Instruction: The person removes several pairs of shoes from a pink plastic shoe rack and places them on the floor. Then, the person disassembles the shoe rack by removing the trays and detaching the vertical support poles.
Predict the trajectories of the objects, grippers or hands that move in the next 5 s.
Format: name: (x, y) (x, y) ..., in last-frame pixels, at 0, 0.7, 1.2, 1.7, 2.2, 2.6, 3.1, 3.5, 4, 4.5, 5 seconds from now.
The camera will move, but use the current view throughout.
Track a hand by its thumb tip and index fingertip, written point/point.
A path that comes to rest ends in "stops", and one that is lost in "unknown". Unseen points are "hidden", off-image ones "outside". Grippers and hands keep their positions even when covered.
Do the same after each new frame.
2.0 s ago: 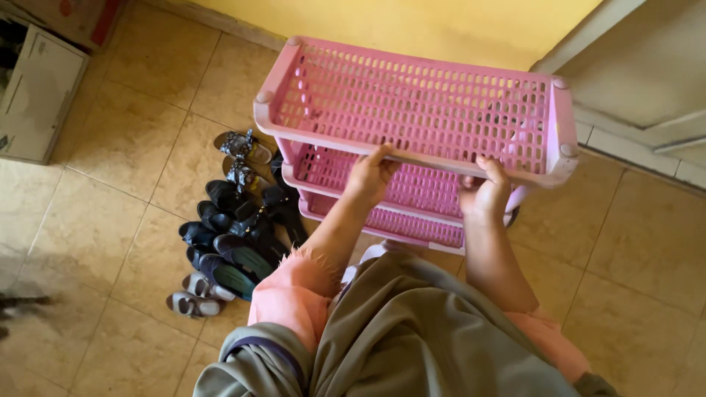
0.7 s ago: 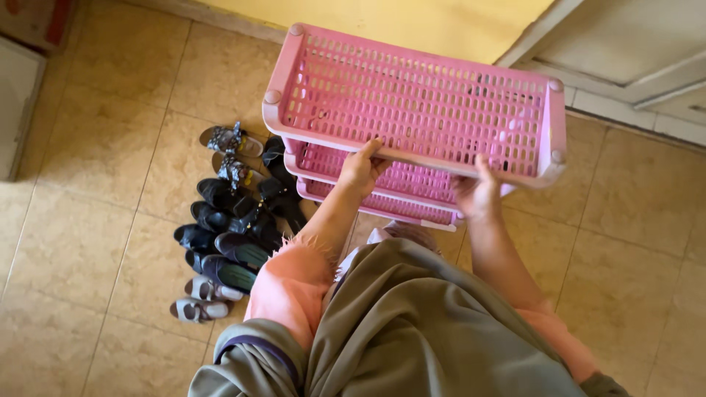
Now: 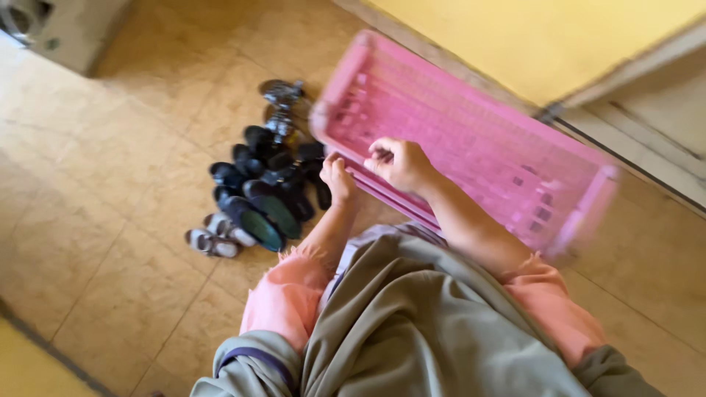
pink perforated tray with corner caps: (463, 143) (511, 136) (439, 121) (434, 101) (494, 118) (467, 90) (436, 75) (417, 112) (410, 165) (410, 175) (405, 174)
pink plastic shoe rack: (392, 196) (403, 201) (367, 211) (313, 169) (357, 157) (350, 169) (347, 186) (341, 215) (329, 251) (343, 271) (343, 271)
left hand: (340, 160)/(338, 152) (378, 147)/(369, 110) (378, 157)/(368, 124) (436, 174)/(427, 148) (482, 200)/(474, 171) (479, 167)/(458, 136) (465, 157)/(434, 151) (454, 200)/(429, 180) (414, 270)/(402, 249) (317, 194)/(299, 175) (319, 191)/(297, 175)
right hand: (367, 163)/(374, 148) (400, 155)/(391, 106) (410, 167)/(403, 122) (428, 192)/(481, 120) (471, 210)/(483, 162) (479, 159)/(508, 117) (482, 126)/(492, 98) (460, 186)/(463, 141) (382, 234)/(354, 160) (373, 253)/(341, 186) (374, 255)/(343, 194)

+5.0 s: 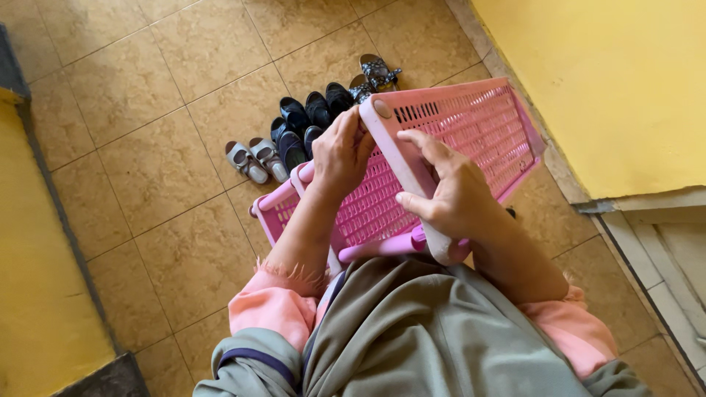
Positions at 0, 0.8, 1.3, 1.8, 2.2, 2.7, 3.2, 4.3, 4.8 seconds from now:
pink perforated tray with corner caps: (461, 146) (455, 188) (455, 195) (451, 195) (454, 188) (448, 181) (430, 149) (367, 118) (344, 118)
pink plastic shoe rack: (364, 204) (358, 220) (358, 222) (356, 224) (350, 217) (349, 208) (328, 190) (363, 202) (343, 188)
left hand: (377, 131)/(367, 107) (379, 166)/(369, 144) (377, 167)/(368, 151) (378, 170)/(368, 155) (356, 146)/(349, 151) (371, 145)/(348, 141) (336, 117)/(315, 116) (185, 119)/(174, 99) (285, 205)/(224, 206)
right hand: (401, 199)/(404, 135) (359, 153)/(376, 138) (363, 157)/(375, 148) (363, 161)/(366, 152) (384, 151)/(375, 141) (362, 123)/(363, 108) (527, 160)/(495, 147) (474, 125)/(480, 120) (385, 143)/(393, 146)

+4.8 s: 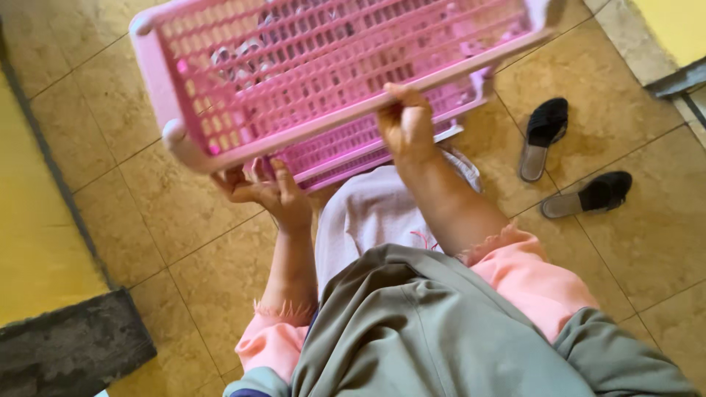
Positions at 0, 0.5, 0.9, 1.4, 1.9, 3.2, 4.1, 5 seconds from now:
pink perforated tray with corner caps: (342, 61) (301, 75) (300, 62) (289, 99) (285, 89) (296, 65) stops
pink plastic shoe rack: (347, 143) (349, 147) (340, 146) (317, 164) (319, 174) (314, 141) (308, 139) (313, 142)
left hand: (279, 168)/(214, 175) (328, 145)/(321, 135) (456, 138)/(436, 114) (458, 160)/(459, 147) (441, 158)/(441, 146) (475, 120)/(473, 101) (469, 123)/(465, 106) (474, 129)/(468, 111)
right hand: (392, 86)/(403, 89) (425, 123)/(436, 107) (471, 73)/(485, 34) (444, 130)/(444, 117) (435, 131)/(432, 119) (482, 79)/(470, 72) (450, 88)/(448, 62) (447, 84)/(448, 61)

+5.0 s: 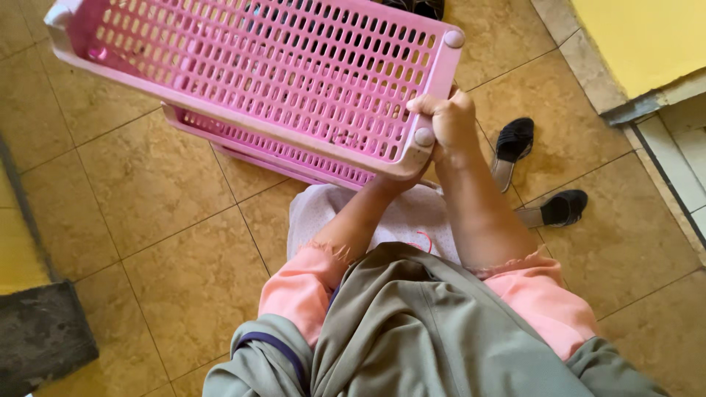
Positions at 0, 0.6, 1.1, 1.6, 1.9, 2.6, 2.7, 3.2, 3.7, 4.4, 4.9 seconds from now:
pink perforated tray with corner caps: (259, 72) (277, 76) (282, 87) (275, 73) (273, 141) (369, 24) (360, 19) (337, 0) (285, 34) (224, 95) (231, 99)
pink plastic shoe rack: (281, 152) (289, 162) (303, 134) (300, 125) (292, 157) (304, 112) (337, 72) (340, 129) (395, 10) (315, 52) (325, 61)
pale pink support pole: hidden hidden hidden hidden hidden hidden hidden hidden hidden (376, 134) (366, 153)
left hand: (443, 144)/(438, 125) (445, 164)/(435, 143) (437, 223)/(424, 172) (443, 221)/(450, 208) (464, 242)/(473, 218) (372, 165)/(375, 150) (331, 139)/(341, 135) (286, 114)/(237, 81) (269, 169)/(249, 142) (312, 184)/(292, 164) (347, 189)/(345, 167)
right hand: (414, 100)/(417, 77) (443, 66)/(443, 58) (442, 59)/(445, 47) (460, 51)/(466, 32) (476, 50)/(485, 28) (468, 59)/(483, 28) (446, 60)/(461, 29) (410, 69)/(420, 41) (366, 70)/(376, 65) (315, 172)/(327, 171) (359, 168)/(358, 155)

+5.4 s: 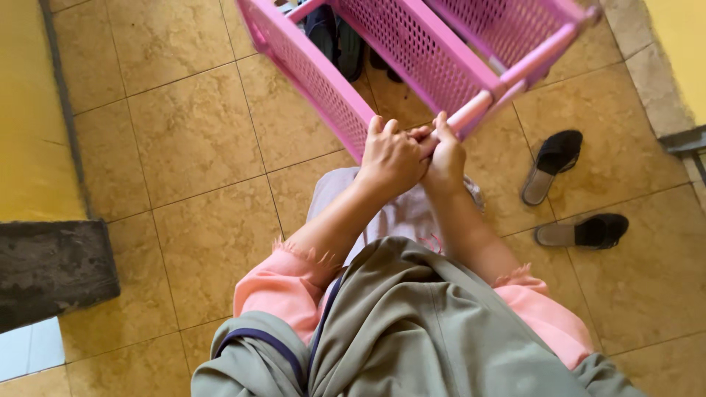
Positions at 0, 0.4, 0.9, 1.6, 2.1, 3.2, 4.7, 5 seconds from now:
pink perforated tray with corner caps: (309, 75) (310, 73) (311, 74) (309, 73) (301, 80) (314, 117) (275, 186) (276, 177)
pink plastic shoe rack: (419, 50) (428, 30) (423, 31) (429, 29) (430, 30) (418, 50) (389, 98) (389, 98)
pale pink support pole: (458, 119) (470, 100) (468, 102) (473, 95) (470, 91) (468, 122) (435, 225) (435, 225)
left hand: (425, 154)/(422, 150) (442, 144)/(429, 148) (442, 149)/(432, 148) (436, 154)/(428, 146) (439, 157)/(426, 151) (423, 167)/(407, 166) (310, 220)/(281, 232) (282, 222)/(258, 217)
right hand: (442, 117)/(432, 126) (442, 105)/(452, 111) (438, 111)/(451, 116) (453, 89)/(455, 108) (441, 97)/(452, 110) (450, 121)/(452, 126) (334, 219)/(334, 205) (328, 223)/(327, 213)

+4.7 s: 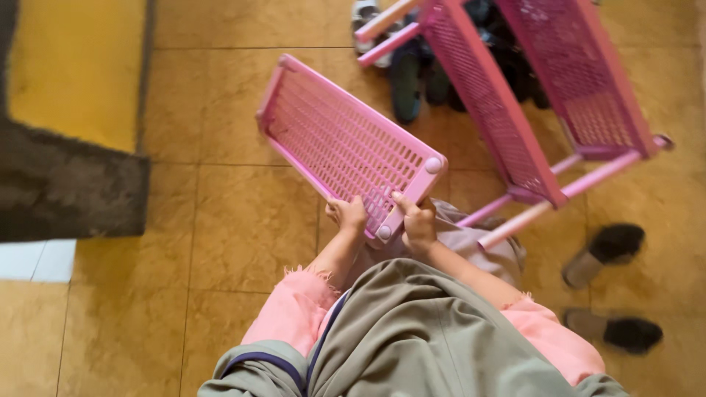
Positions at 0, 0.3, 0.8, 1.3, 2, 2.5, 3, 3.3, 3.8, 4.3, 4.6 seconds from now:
pink perforated tray with corner caps: (347, 149) (347, 143) (330, 104) (302, 76) stops
pink plastic shoe rack: (491, 99) (491, 99) (491, 99) (491, 99) (428, 71) (421, 70) (428, 72) (439, 73) (457, 64) (455, 59) (454, 46)
pale pink support pole: (515, 224) (515, 224) (515, 224) (515, 224) (465, 171) (458, 161) (455, 159) (442, 187) (437, 156) (424, 151) (415, 157)
left hand: (357, 195)/(326, 197) (332, 188)/(310, 176) (345, 195)/(339, 189) (373, 177)/(366, 160) (454, 190)/(448, 176) (448, 181)/(444, 163) (455, 182)/(445, 177) (432, 191)/(426, 189) (433, 174)/(435, 158) (425, 170)/(420, 167) (433, 160)/(431, 168)
right hand: (397, 195)/(400, 183) (380, 201)/(379, 193) (374, 168)/(370, 167) (391, 167)/(402, 157) (464, 177)/(459, 177) (478, 137)/(467, 141) (471, 140)/(466, 142) (495, 144)/(484, 142) (530, 104)/(504, 109) (539, 96)/(505, 95) (525, 86)/(506, 80)

